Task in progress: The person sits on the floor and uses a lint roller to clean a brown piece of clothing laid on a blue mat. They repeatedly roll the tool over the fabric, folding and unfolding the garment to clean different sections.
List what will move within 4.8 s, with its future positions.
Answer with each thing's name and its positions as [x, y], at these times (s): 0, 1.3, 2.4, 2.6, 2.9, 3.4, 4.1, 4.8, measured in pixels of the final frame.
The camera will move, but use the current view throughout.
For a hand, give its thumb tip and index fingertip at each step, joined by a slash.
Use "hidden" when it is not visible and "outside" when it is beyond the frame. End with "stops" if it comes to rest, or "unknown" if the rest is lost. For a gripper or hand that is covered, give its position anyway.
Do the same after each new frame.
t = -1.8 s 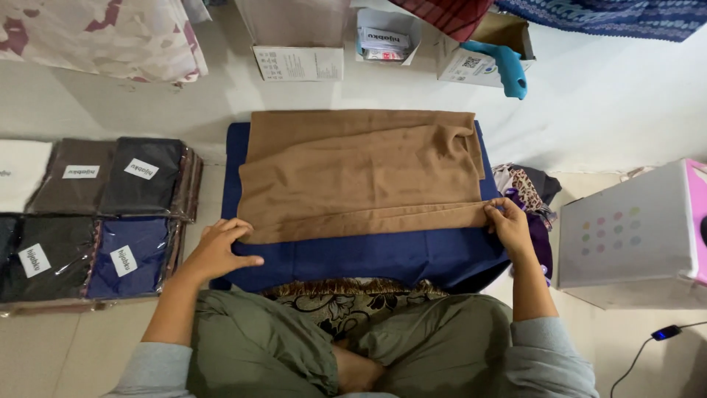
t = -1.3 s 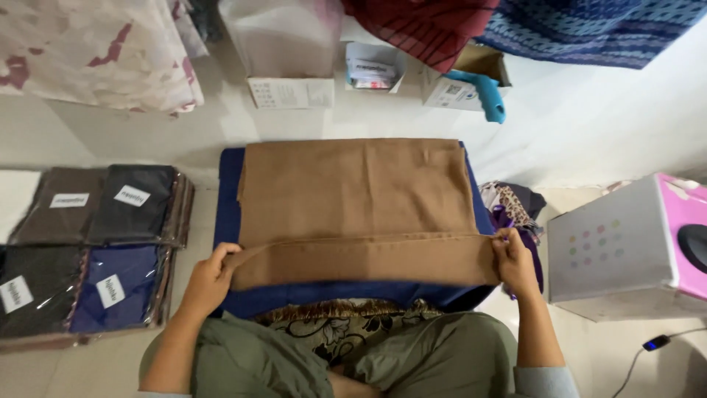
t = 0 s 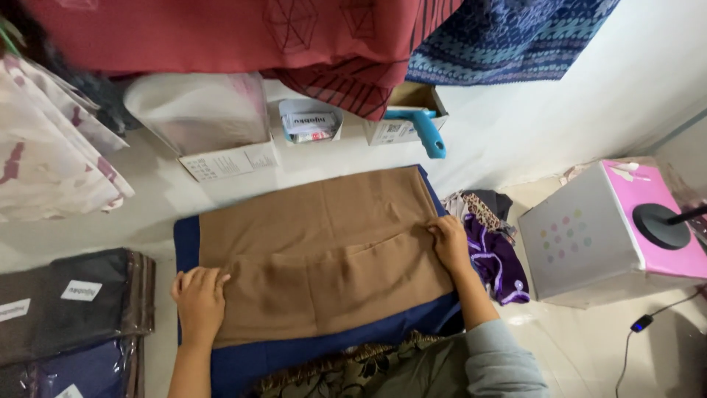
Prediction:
brown cloth: [326, 256] [338, 276] [341, 275] [341, 275] [344, 274] [342, 277] [336, 280] [344, 295]
left hand: [221, 279]/[221, 277] [211, 283]/[213, 279] [218, 284]/[219, 289] [220, 282]/[222, 289] [223, 286]/[222, 297] [226, 293]/[223, 298] [217, 286]/[218, 285] [166, 263]/[164, 263]
right hand: [434, 227]/[427, 226] [417, 179]/[417, 177] [423, 182]/[422, 182] [423, 182]/[422, 182] [422, 182]/[421, 182] [423, 182]/[422, 182] [420, 184]/[420, 181] [512, 192]/[509, 197]

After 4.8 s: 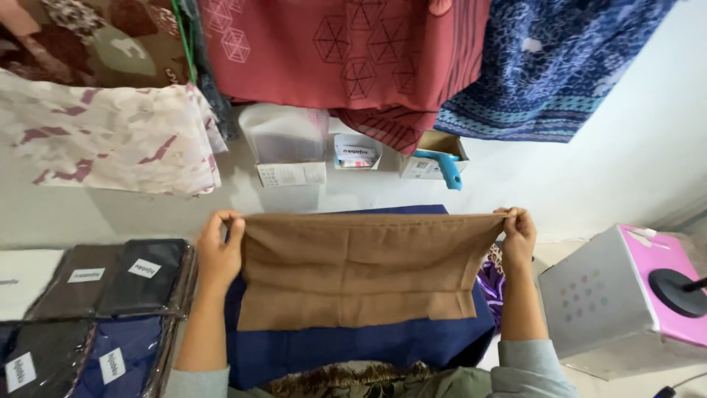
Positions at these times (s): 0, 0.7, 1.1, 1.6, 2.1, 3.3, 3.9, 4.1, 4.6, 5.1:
brown cloth: [362, 271] [362, 268] [420, 253] [358, 273] [347, 270] [354, 279] [361, 278] [355, 275] [362, 279] [353, 278]
blue lint roller: [444, 163] [444, 163] [444, 163] [444, 163] [444, 163] [319, 301] [283, 250] [327, 312] [320, 216] [345, 248]
left hand: [240, 218]/[238, 219] [153, 199]/[137, 198] outside [224, 185]/[225, 191] [261, 215]/[258, 215] [255, 291]/[249, 274] [257, 288]/[252, 271] [260, 289]/[254, 271] [289, 281]/[282, 261] [291, 282]/[284, 262]
right hand: [510, 213]/[507, 217] [574, 188]/[577, 178] outside [514, 202]/[510, 194] [439, 209]/[441, 210] [344, 330]/[342, 300] [297, 278]/[293, 255] [345, 347]/[343, 315] [322, 243]/[327, 220] unknown

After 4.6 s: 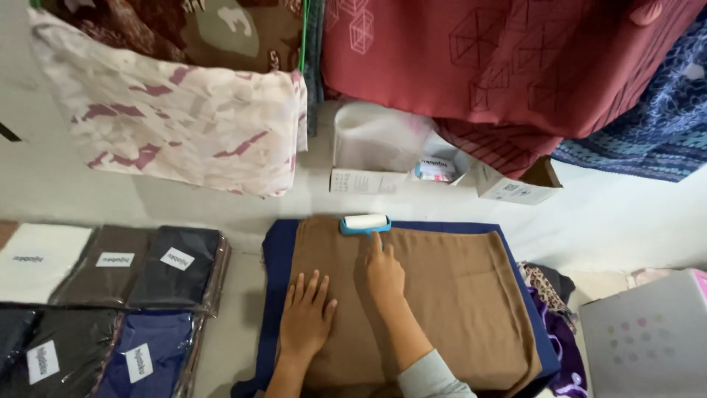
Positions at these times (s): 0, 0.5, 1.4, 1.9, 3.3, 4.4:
brown cloth: [414, 307] [403, 304] [402, 311] [397, 314] [386, 311] [391, 321]
blue lint roller: [367, 228] [396, 269] [462, 365] [451, 236] [542, 365] [536, 189]
left hand: [333, 300]/[326, 276] [335, 301]/[326, 276] [333, 305]/[324, 280] [327, 306]/[319, 279] [323, 307]/[317, 280] [308, 248]/[301, 240]

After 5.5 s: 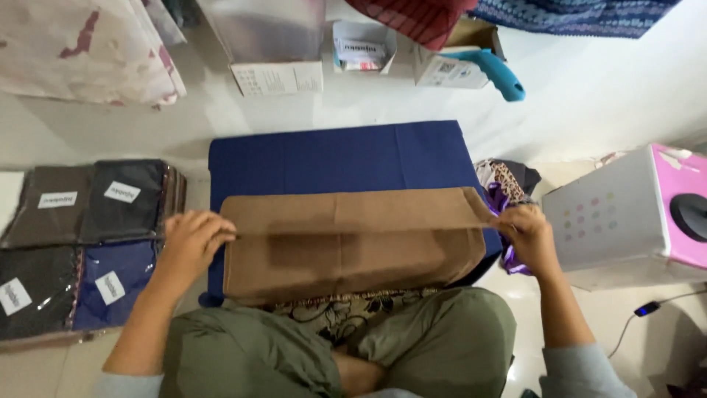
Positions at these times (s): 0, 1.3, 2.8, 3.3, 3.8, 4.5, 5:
brown cloth: [353, 241] [347, 245] [340, 214] [347, 211] [345, 208] [343, 171] [346, 178]
left hand: [231, 227]/[232, 227] [240, 210]/[238, 207] [268, 170]/[257, 150] [335, 294]/[346, 257] [242, 283]/[262, 262] [237, 142]/[224, 148] [238, 152]/[230, 157]
right hand: [497, 222]/[494, 221] [463, 198]/[466, 196] [434, 153]/[443, 136] [358, 276]/[347, 258] [475, 260]/[455, 235] [449, 128]/[451, 132] [453, 138]/[456, 138]

